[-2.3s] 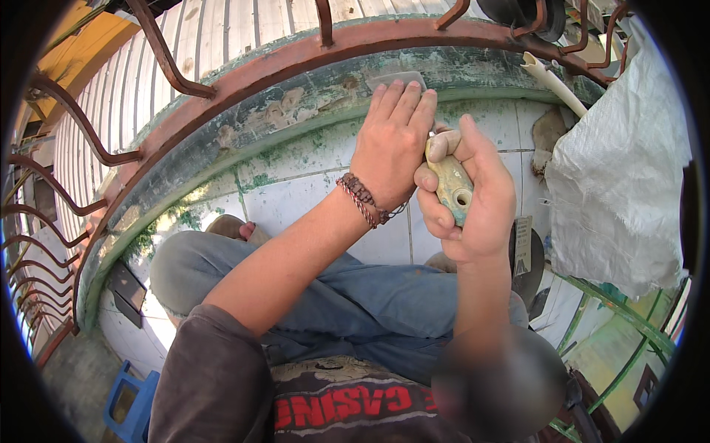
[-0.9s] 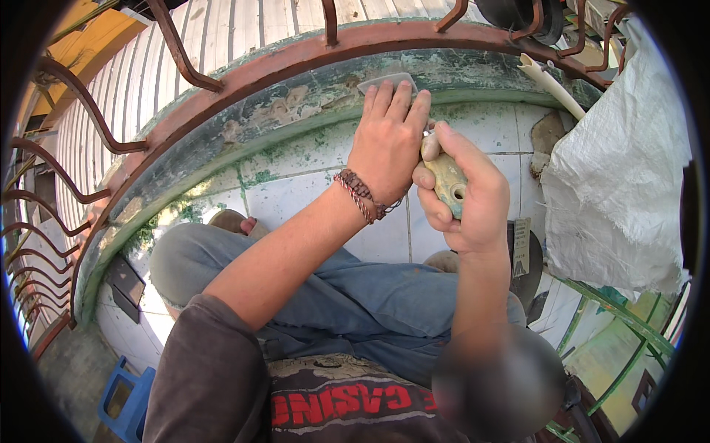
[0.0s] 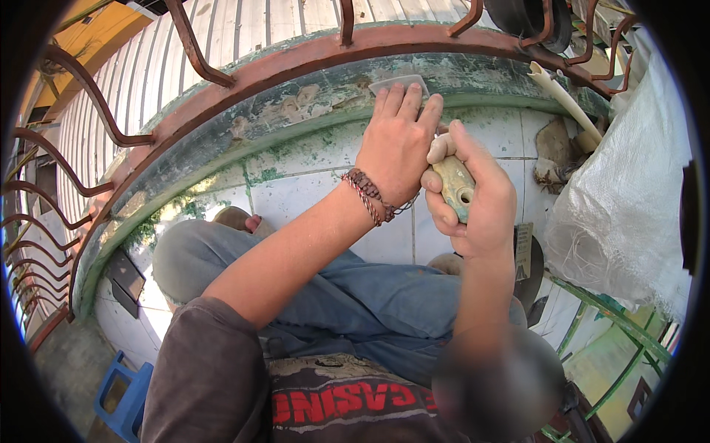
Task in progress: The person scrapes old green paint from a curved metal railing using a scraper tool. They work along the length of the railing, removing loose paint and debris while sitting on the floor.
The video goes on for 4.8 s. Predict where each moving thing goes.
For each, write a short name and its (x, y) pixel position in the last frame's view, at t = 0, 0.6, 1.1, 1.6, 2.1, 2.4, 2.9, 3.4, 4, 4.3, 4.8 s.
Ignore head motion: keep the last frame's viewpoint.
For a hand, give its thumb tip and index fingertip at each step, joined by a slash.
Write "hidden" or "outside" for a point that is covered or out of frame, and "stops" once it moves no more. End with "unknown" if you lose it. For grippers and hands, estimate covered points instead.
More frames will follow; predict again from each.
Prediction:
metal paint scraper with yellowish handle: (437, 142) (444, 143) (440, 141) (451, 145) (455, 129) (453, 130) (444, 131) (427, 136) (419, 138) (413, 136) (410, 141)
left hand: (432, 133)/(435, 94) (438, 138)/(443, 100) (430, 138)/(436, 101) (430, 144)/(453, 106) (424, 138)/(437, 98) (422, 135)/(430, 97) (417, 135)/(424, 97) (404, 147)/(403, 109) (385, 140)/(387, 127) (377, 142)/(383, 126) (375, 145)/(381, 126)
right hand: (460, 125)/(436, 154) (473, 123)/(445, 151) (463, 126)/(436, 160) (493, 125)/(456, 149) (494, 143)/(481, 131) (486, 140)/(474, 129) (482, 142)/(469, 130) (459, 139)/(445, 131) (446, 136)/(433, 132) (438, 136)/(426, 131) (434, 142)/(420, 133)

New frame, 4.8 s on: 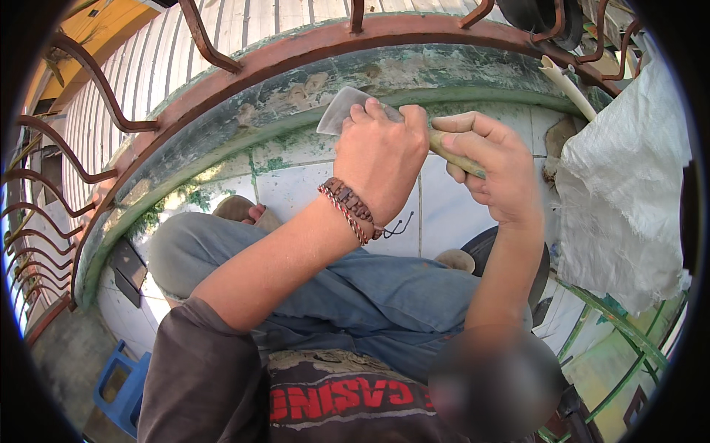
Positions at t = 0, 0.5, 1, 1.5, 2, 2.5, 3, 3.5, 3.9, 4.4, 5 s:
metal paint scraper with yellowish handle: (419, 132) (413, 132) (410, 136) (406, 126) (402, 127) (402, 118) (411, 132) (416, 137) (414, 140) (403, 138) (400, 139)
left hand: (383, 136)/(390, 116) (385, 132)/(391, 111) (393, 137)/(401, 98) (413, 119)/(408, 100) (412, 115)/(402, 104) (410, 111)/(402, 99) (421, 116)/(406, 111) (434, 122)/(411, 118) (432, 118)/(409, 122) (418, 109)/(402, 116) (417, 110)/(402, 118)
right hand: (444, 133)/(429, 124) (432, 136)/(422, 131) (438, 145)/(426, 138) (434, 142)/(419, 134) (427, 144)/(412, 136) (427, 137)/(414, 129) (442, 149)/(431, 142) (437, 139)/(434, 156) (426, 135)/(423, 169) (406, 142)/(411, 172) (404, 144)/(414, 181)

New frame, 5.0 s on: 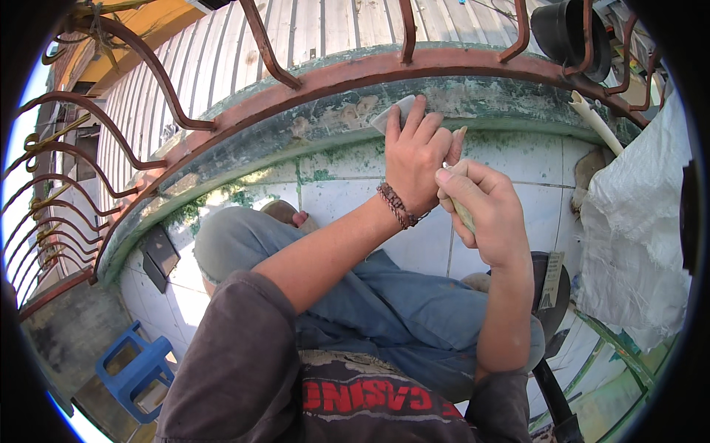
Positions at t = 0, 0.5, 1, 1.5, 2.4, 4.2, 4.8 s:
right hand: (444, 169)/(450, 203) (441, 160)/(442, 191) (444, 161)/(444, 193) (458, 161)/(454, 197) (464, 153)/(459, 190) (443, 164)/(441, 201) (454, 156)/(448, 190)

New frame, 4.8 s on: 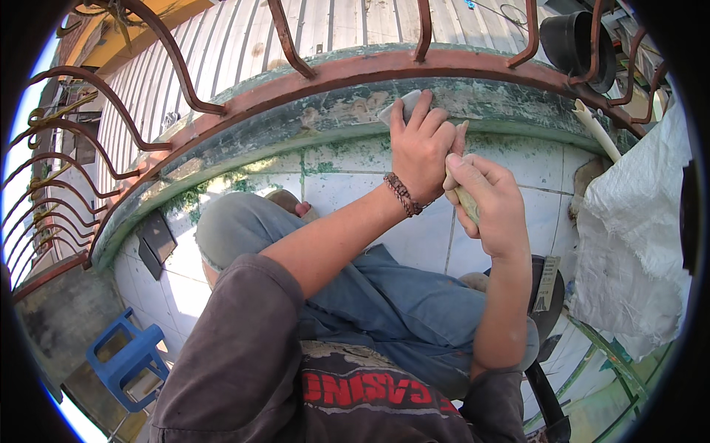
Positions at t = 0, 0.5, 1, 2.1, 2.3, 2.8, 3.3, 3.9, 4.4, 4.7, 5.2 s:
metal paint scraper with yellowish handle: (443, 159) (451, 161) (452, 156) (455, 145) (464, 154) (461, 155) (486, 158) (479, 148) (488, 158) (489, 155) (486, 149)
left hand: (461, 131)/(448, 139) (468, 131)/(452, 138) (474, 134)/(455, 137) (480, 133)/(469, 112) (482, 138)/(470, 122) (478, 139)/(470, 121) (486, 159)/(495, 124) (479, 148)/(490, 126) (487, 158)/(498, 139) (489, 153)/(499, 137) (487, 143)/(497, 129)
right hand: (461, 154)/(453, 187) (468, 149)/(457, 182) (471, 140)/(447, 175) (477, 133)/(451, 160) (495, 136)/(464, 166) (475, 153)/(458, 169) (497, 166)/(487, 163) (489, 152)/(478, 160) (509, 144)/(485, 163) (513, 142)/(486, 160) (518, 134)/(482, 154)

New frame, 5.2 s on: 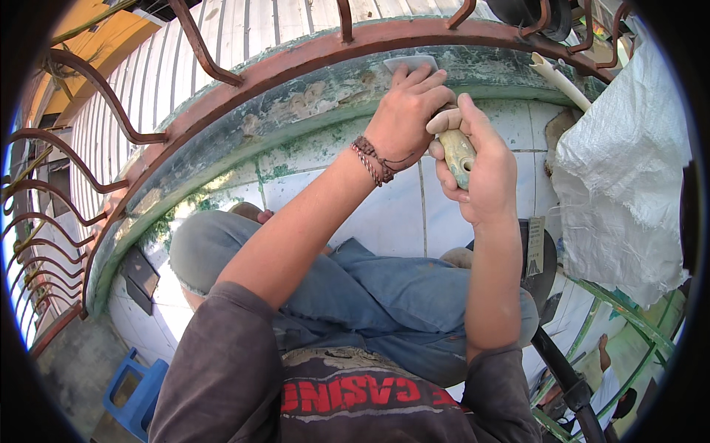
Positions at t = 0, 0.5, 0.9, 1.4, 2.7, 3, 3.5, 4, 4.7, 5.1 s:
metal paint scraper with yellowish handle: (440, 120) (442, 114) (520, 109) (502, 120) (538, 114) (525, 108) (457, 206) (456, 188) (472, 167) (459, 185)
left hand: (441, 114)/(450, 97) (443, 108)/(455, 86) (397, 98)/(396, 54) (392, 101)/(366, 45) (386, 102)/(377, 40) (379, 104)/(371, 43) (375, 99)/(367, 45) (262, 201)/(226, 183) (264, 282)/(230, 220) (236, 254)/(222, 222)
right hand: (471, 97)/(435, 126) (475, 93)/(436, 122) (524, 123)/(523, 109) (512, 139)/(509, 123) (539, 119)/(543, 114) (521, 119)/(533, 113) (452, 224)/(464, 218) (446, 208)/(448, 199) (462, 190)/(468, 184) (447, 205)/(449, 196)

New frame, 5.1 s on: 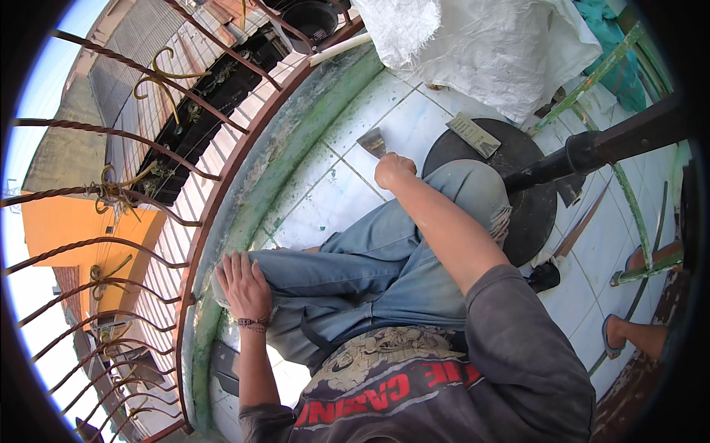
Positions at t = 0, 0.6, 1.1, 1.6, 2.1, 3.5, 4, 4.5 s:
metal paint scraper with yellowish handle: (382, 154) (365, 151) (366, 164) (367, 164) (363, 165) (324, 125) stops
left hand: (255, 265)/(242, 252) (258, 305)/(232, 286) (269, 257)/(250, 248) (291, 248)/(274, 256) (292, 248)/(275, 255) (317, 250)/(301, 257) stops
right hand: (384, 171)/(387, 167) (372, 168)/(375, 165) (378, 176)/(379, 172) (379, 175)/(380, 172) (370, 173)/(377, 172) (318, 128)/(325, 122) (317, 131)/(324, 126) (320, 133)/(331, 123)

